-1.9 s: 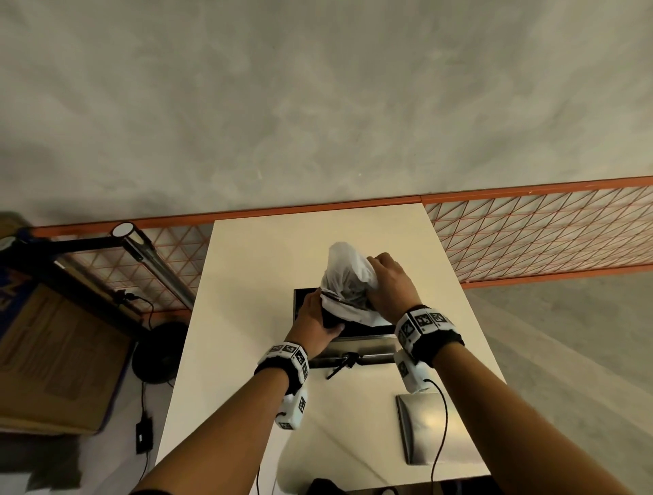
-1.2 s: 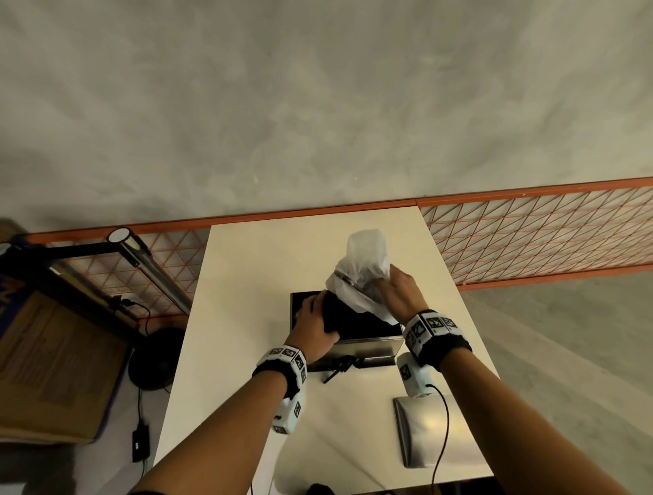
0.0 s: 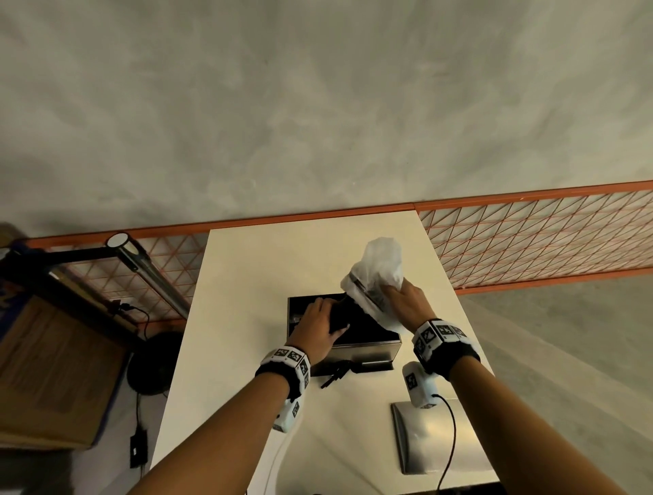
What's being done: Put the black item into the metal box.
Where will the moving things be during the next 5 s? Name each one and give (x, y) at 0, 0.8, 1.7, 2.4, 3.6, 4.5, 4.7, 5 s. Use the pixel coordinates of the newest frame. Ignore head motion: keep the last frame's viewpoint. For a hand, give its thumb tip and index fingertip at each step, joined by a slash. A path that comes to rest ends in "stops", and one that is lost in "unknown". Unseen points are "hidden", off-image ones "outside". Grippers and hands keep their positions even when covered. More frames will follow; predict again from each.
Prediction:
white plastic bag: (374, 279) (400, 251) (324, 291) (397, 244) (229, 367) (226, 454) (228, 456) (218, 444)
large bundle of black straws: (355, 318) (359, 315) (370, 308) (353, 317) stops
left hand: (347, 324)/(337, 308) (351, 348)/(325, 294) (328, 324)/(321, 310) (341, 344)/(318, 305) (187, 366)/(185, 344) (185, 459)/(215, 424) (193, 468)/(213, 437) (192, 444)/(204, 433)
right hand: (383, 282)/(385, 280) (403, 252)/(398, 262) (327, 299)/(328, 302) (400, 248)/(394, 255) (296, 301)/(295, 297) (274, 449)/(260, 406) (274, 451)/(261, 416) (257, 427)/(254, 407)

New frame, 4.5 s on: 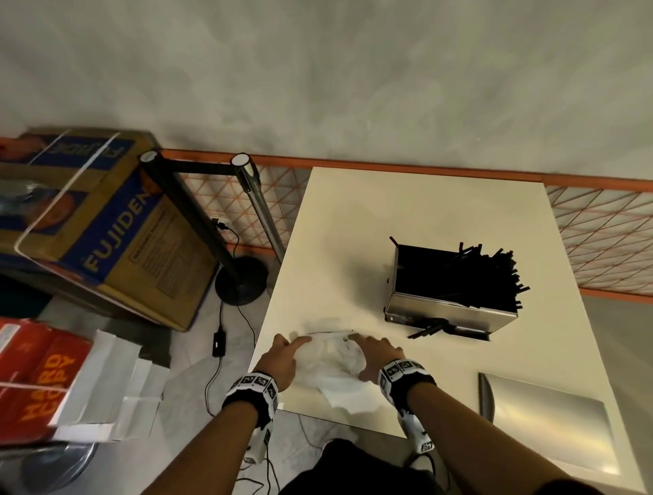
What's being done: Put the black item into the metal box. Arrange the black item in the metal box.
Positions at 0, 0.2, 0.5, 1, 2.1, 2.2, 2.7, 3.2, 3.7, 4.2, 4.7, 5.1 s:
white plastic bag: (332, 365) (330, 368) (328, 355) (350, 323) stops
left hand: (286, 360)/(311, 339) (289, 368)/(306, 350) (294, 349)/(304, 344) (346, 299)/(347, 279) (456, 300)/(437, 249) (454, 299)/(431, 245) (452, 298)/(444, 246) (451, 291)/(447, 247) (451, 292)/(450, 265) (462, 296)/(445, 250) (464, 297)/(450, 249) (471, 293)/(466, 255)
right hand: (362, 376)/(352, 337) (361, 378)/(351, 346) (352, 353)/(348, 336) (387, 327)/(379, 313) (473, 301)/(487, 290) (460, 302)/(479, 289) (453, 285)/(466, 270) (472, 273)/(475, 263) (503, 238)/(508, 237) (466, 248)/(466, 245) (473, 242)/(474, 251) (493, 242)/(490, 244)

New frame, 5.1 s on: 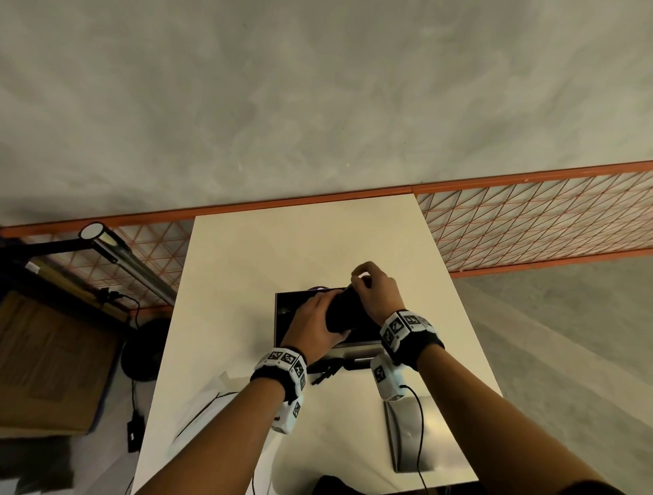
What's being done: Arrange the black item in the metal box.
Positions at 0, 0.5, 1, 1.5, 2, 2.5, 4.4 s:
left hand: (349, 330)/(339, 292) (359, 327)/(341, 287) (346, 333)/(322, 286) (334, 324)/(324, 293) (333, 324)/(322, 291) (332, 324)/(321, 291) (348, 341)/(327, 291)
right hand: (354, 277)/(354, 278) (376, 281)/(372, 287) (361, 284)/(362, 284) (363, 338)/(363, 345) (371, 346)/(363, 332) (368, 339)/(359, 325) (374, 324)/(370, 313)

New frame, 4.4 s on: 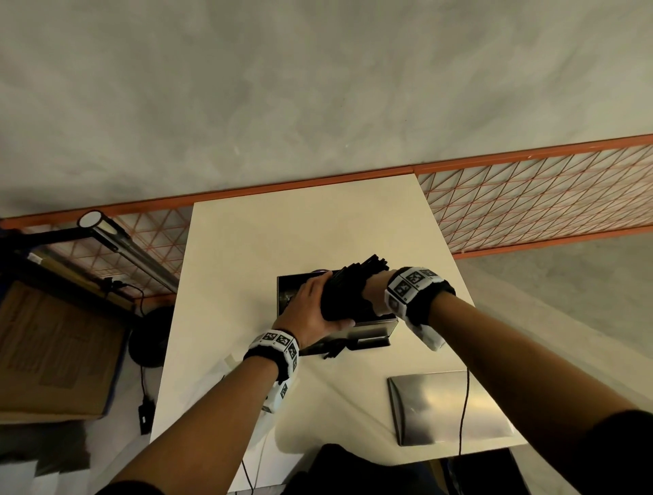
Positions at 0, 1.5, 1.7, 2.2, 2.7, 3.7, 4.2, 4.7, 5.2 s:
right hand: (376, 303)/(372, 293) (370, 269)/(379, 257) (388, 273)/(393, 276) (365, 300)/(373, 297) (362, 294)/(377, 282) (347, 326)/(348, 306) (357, 334)/(351, 303) (351, 330)/(351, 310) (351, 331)/(352, 307)

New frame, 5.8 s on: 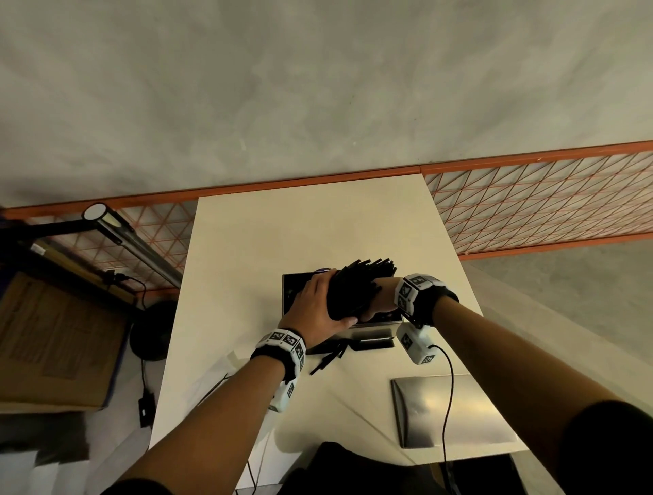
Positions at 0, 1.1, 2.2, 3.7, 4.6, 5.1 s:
large bundle of black straws: (356, 287) (368, 290) (354, 279) (339, 298) stops
left hand: (355, 319)/(334, 271) (364, 324)/(345, 270) (349, 303)/(332, 264) (347, 335)/(333, 271) (346, 314)/(332, 262) (345, 309)/(331, 258)
right hand: (363, 319)/(362, 307) (374, 304)/(367, 302) (371, 268)/(365, 282) (335, 350)/(337, 357) (335, 333)/(338, 344) (341, 334)/(344, 341)

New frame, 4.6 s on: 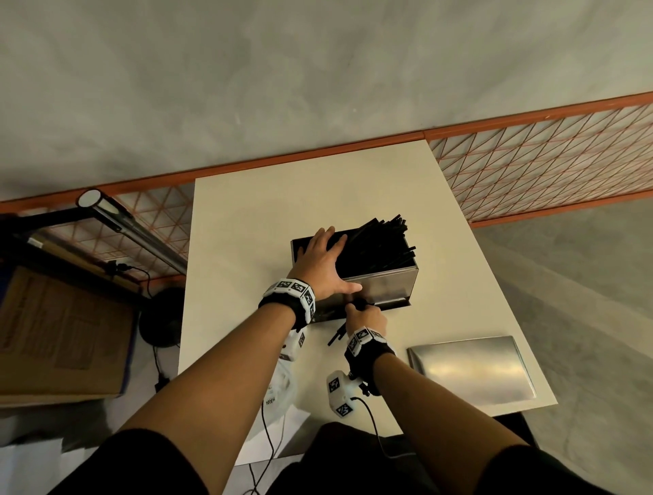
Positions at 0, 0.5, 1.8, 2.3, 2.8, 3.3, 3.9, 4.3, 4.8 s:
small bunch of black straws: (343, 327) (351, 328) (350, 337) (355, 372) (385, 385) (398, 354) (389, 262) (366, 249) hidden
single black straw: hidden hidden hidden (342, 358) (342, 358) (357, 335) (385, 344) (389, 299) hidden
left hand: (360, 286)/(342, 235) (359, 281)/(340, 231) (360, 285)/(342, 234) (362, 301)/(346, 246) (364, 305)/(362, 272) (356, 348)/(346, 347) (365, 362)/(357, 357) (376, 313)/(370, 313) (359, 268)/(359, 265)
right hand: (349, 306)/(353, 317) (356, 306)/(358, 314) (349, 316)/(348, 317) (355, 391)/(358, 403) (386, 404)/(392, 415) (420, 379)/(423, 378) (412, 265)/(419, 273) (389, 246)/(394, 248) (376, 252)/(376, 245)

